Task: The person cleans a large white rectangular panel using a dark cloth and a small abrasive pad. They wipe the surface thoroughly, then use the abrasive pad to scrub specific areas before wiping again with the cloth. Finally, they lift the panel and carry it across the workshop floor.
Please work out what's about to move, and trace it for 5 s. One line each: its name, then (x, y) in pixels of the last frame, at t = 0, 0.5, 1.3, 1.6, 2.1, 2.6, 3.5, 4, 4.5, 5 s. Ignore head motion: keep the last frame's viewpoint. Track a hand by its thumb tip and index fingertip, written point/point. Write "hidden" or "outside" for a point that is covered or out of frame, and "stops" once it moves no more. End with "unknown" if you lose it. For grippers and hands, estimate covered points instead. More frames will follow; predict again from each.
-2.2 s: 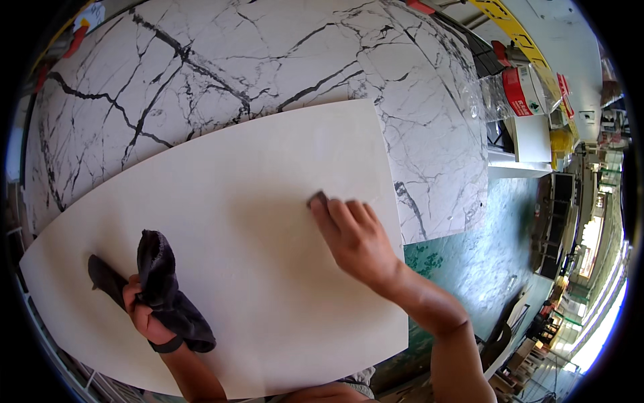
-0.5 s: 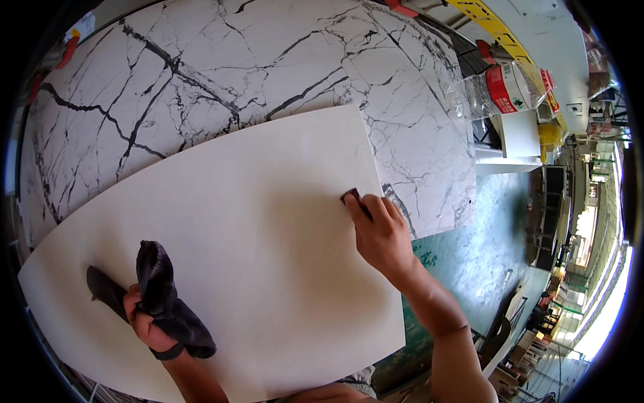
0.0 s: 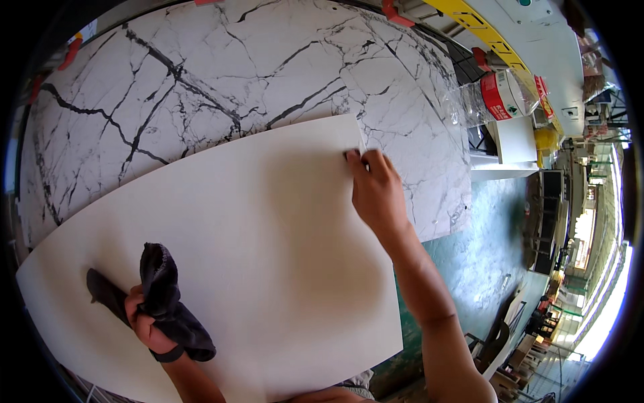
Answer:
small reddish-brown abrasive pad: (355, 157) (340, 149) (284, 174) (282, 172) (284, 172) (283, 193) (294, 185) (302, 176) (289, 198) (324, 152)
right hand: (362, 179)/(353, 161) (351, 160)/(339, 144) (295, 186)/(286, 169) (293, 186)/(282, 169) (294, 193)/(281, 176) (291, 222)/(283, 207) (308, 207)/(295, 188) (314, 191)/(299, 171) (301, 203)/(290, 197) (321, 160)/(312, 147)

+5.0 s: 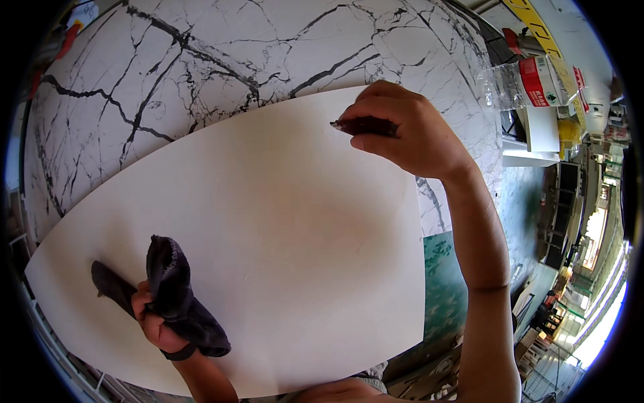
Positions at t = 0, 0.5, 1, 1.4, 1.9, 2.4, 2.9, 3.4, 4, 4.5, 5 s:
small reddish-brown abrasive pad: (362, 126) (347, 112) (308, 167) (307, 161) (320, 126) (306, 157) (356, 102) (328, 114) (366, 122) (348, 148) (339, 148)
right hand: (359, 136)/(348, 119) (350, 114)/(342, 105) (323, 191)/(316, 174) (324, 185)/(318, 170) (337, 158)/(330, 143) (329, 178)/(317, 159) (367, 130)/(359, 110) (352, 140)/(340, 119) (373, 158)/(364, 139) (358, 178)/(352, 159) (365, 175)/(352, 156)

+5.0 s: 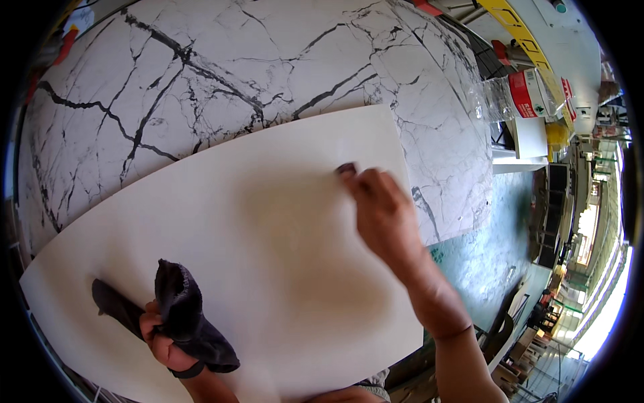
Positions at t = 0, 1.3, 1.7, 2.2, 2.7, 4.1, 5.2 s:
dark grey cloth: (180, 321) (173, 319) (188, 304) (169, 309) (139, 304) (345, 308) (237, 336)
small reddish-brown abrasive pad: (348, 170) (333, 249) (278, 300) (468, 182) stops
left hand: (167, 327)/(164, 316) (163, 326)/(158, 309) (207, 324)/(182, 298) (193, 350)/(162, 325) (148, 346)/(138, 342) (336, 316)/(343, 293) (206, 333)/(209, 325)
right hand: (368, 192)/(356, 175) (340, 282)/(328, 256) (304, 306)/(286, 288) (400, 194)/(396, 173) (177, 211)/(167, 193) (393, 297)/(394, 283) (318, 335)/(303, 318)

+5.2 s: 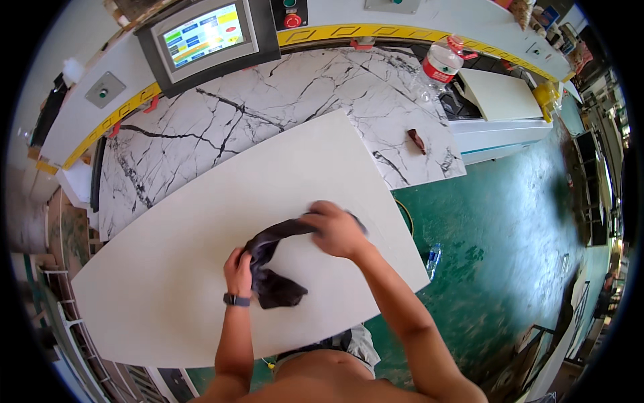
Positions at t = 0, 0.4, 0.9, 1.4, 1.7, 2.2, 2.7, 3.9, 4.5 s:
dark grey cloth: (270, 245) (245, 208) (344, 174) (434, 329) (441, 306) (357, 220) (231, 244) (330, 230) (415, 250)
left hand: (251, 251)/(254, 251) (251, 222)/(236, 203) (346, 166)/(350, 149) (439, 321)/(444, 316) (433, 303)/(445, 290) (294, 285)/(287, 268) (178, 287)/(169, 279) (178, 356)/(185, 346) (181, 348)/(186, 335)
right hand: (317, 237)/(306, 221) (252, 194)/(242, 185) (365, 156)/(364, 139) (448, 334)/(451, 319) (435, 315)/(463, 289) (355, 222)/(366, 194) (213, 253)/(202, 239) (310, 235)/(306, 215) (398, 239)/(405, 224)

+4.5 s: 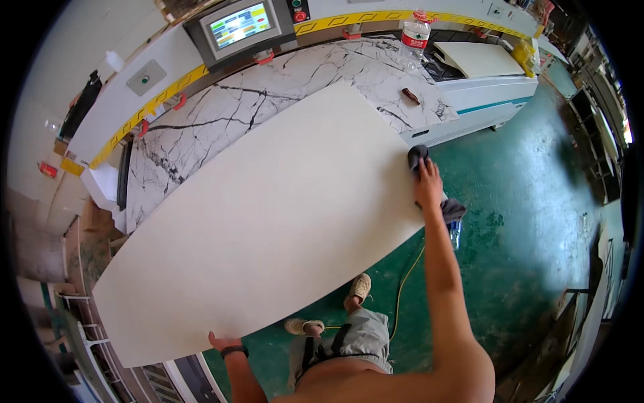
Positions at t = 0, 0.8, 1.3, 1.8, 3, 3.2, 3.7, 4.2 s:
dark grey cloth: (429, 181) (371, 186) (173, 282) (125, 268) (143, 281) (165, 303) (279, 278) (315, 229)
left hand: (208, 331)/(214, 318) (171, 354)/(178, 347) (170, 367)/(174, 362) (151, 367)/(154, 365) (173, 374)/(171, 365) (184, 369)/(181, 360) (206, 346)/(207, 335) (227, 279)/(225, 268)
right hand: (411, 175)/(414, 159) (347, 173)/(356, 157) (170, 287)/(162, 279) (119, 272)/(115, 265) (144, 291)/(141, 287) (153, 311)/(151, 306) (268, 288)/(257, 276) (304, 228)/(300, 215)

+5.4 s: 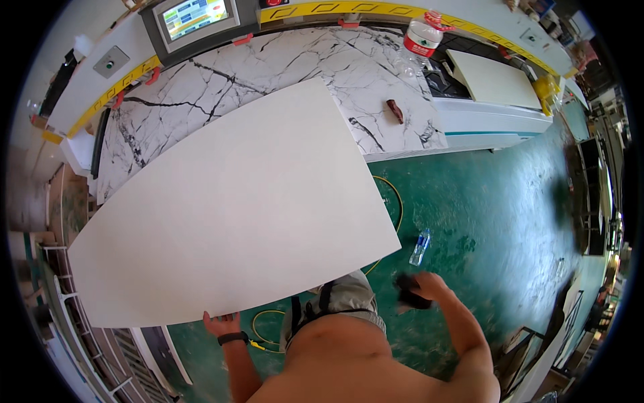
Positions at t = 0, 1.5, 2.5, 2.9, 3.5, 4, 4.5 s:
dark grey cloth: (412, 291) (381, 84) (367, 69) stops
small reddish-brown abrasive pad: (395, 111) (395, 111) (395, 111) (408, 105) (267, 141) (286, 115) (285, 112)
left hand: (201, 312)/(212, 305) (206, 331)/(215, 329) (206, 291)/(209, 291) (196, 258)/(192, 257) (268, 129)/(268, 128) (280, 113)/(286, 103) (281, 111)/(289, 101)
right hand: (413, 288)/(415, 276) (380, 85)/(364, 68) (393, 69)/(391, 63) (402, 105)/(405, 104) (295, 149)/(296, 133) (344, 159)/(342, 148) (344, 162)/(341, 150)

